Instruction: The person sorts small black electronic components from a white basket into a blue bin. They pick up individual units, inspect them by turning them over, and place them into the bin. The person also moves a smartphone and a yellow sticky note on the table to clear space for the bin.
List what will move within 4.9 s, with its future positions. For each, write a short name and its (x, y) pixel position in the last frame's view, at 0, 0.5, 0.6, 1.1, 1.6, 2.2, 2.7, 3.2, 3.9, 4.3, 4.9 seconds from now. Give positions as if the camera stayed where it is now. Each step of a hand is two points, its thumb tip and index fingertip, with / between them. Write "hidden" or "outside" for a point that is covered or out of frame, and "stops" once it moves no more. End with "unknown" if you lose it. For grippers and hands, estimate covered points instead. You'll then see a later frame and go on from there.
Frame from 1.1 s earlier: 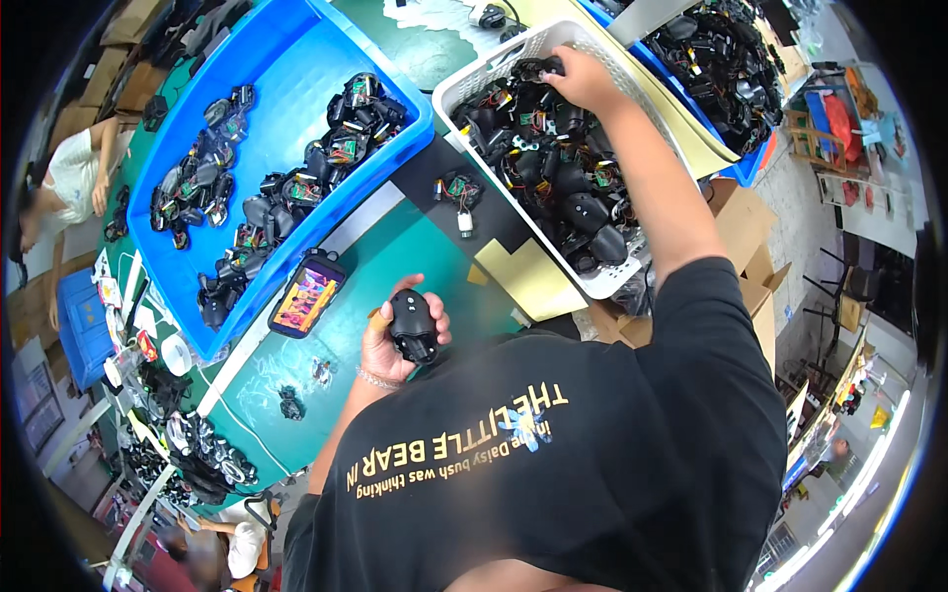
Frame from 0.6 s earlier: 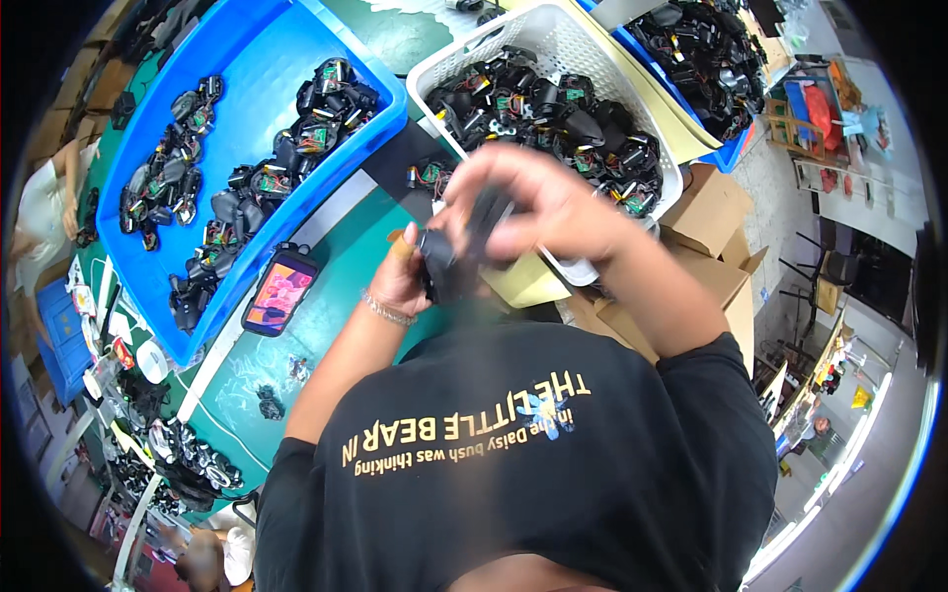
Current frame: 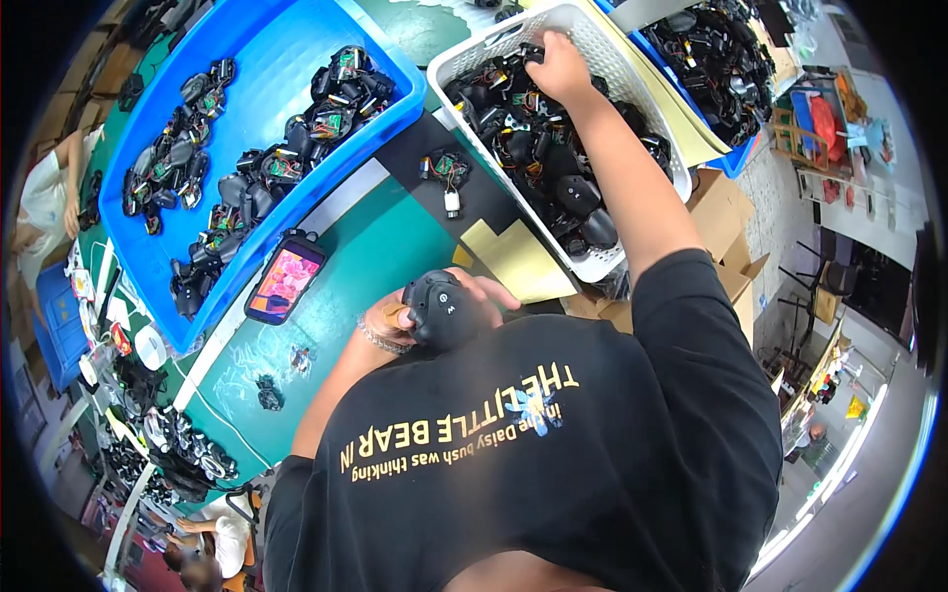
black computer mouse assembly: (447, 308) (427, 285) (432, 272) (434, 286) (436, 299) (419, 274) (423, 274) (418, 277) (411, 282) (390, 271) hidden
black computer mouse assembly: (532, 56) (555, 65) (549, 94) (426, 340) (414, 344) (413, 325) (416, 323) (415, 349) hidden hidden hidden
black computer mouse assembly: hidden hidden hidden hidden (489, 70) (523, 70) (509, 142) (434, 306) (408, 332) (401, 319) (322, 298)
black computer mouse assembly: hidden hidden hidden hidden hidden hidden hidden hidden (554, 43) (551, 75) (372, 192)
left hand: (394, 320)/(480, 292) (388, 291)/(459, 255) (395, 266)/(459, 242) (408, 252)/(447, 242) (395, 283)/(462, 281) (381, 258)/(443, 251) (387, 258)/(446, 246) (413, 280)/(459, 270) (372, 269)/(430, 264) (351, 264)/(411, 251) (262, 271)/(314, 231)
right hand: (529, 56)/(540, 37) (549, 62)/(544, 45) (545, 100)/(532, 78) (447, 329)/(408, 333) (478, 81)/(485, 61) (540, 62)/(544, 46) (558, 102)/(525, 100) (452, 305)/(439, 282) (555, 50)/(548, 43) (592, 51)/(550, 77) (400, 159)/(359, 189)

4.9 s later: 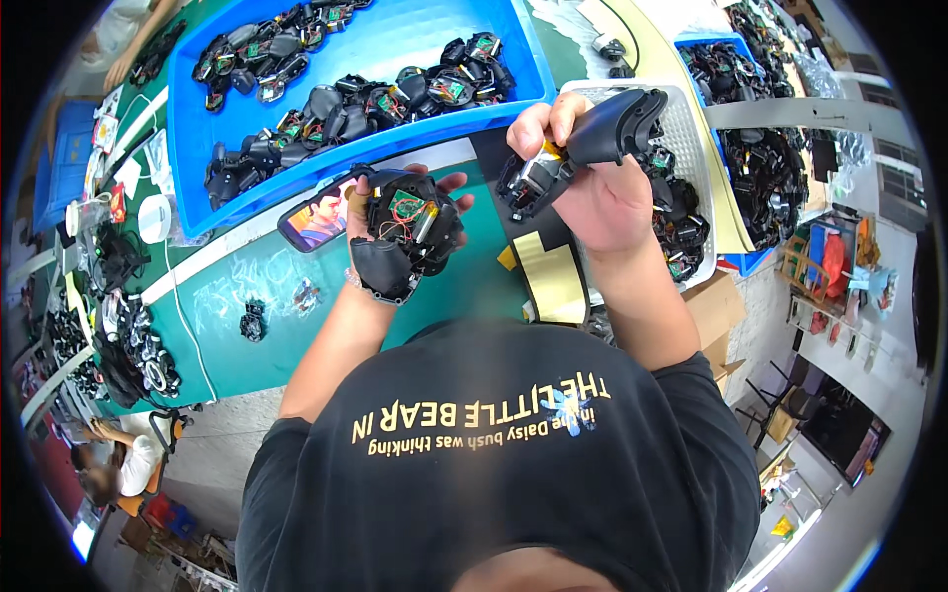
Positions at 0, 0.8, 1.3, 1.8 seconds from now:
black computer mouse assembly: (397, 231) (367, 65) (492, 65) (509, 41)
black computer mouse assembly: (578, 148) (546, 49) (582, 70) (636, 110)
left hand: (350, 178)/(424, 165) (318, 39)/(370, 27) (514, 100)/(506, 70) (526, 77)/(578, 77)
right hand: (618, 139)/(564, 141) (549, 48)/(529, 39) (588, 69)/(574, 57) (644, 100)/(641, 83)

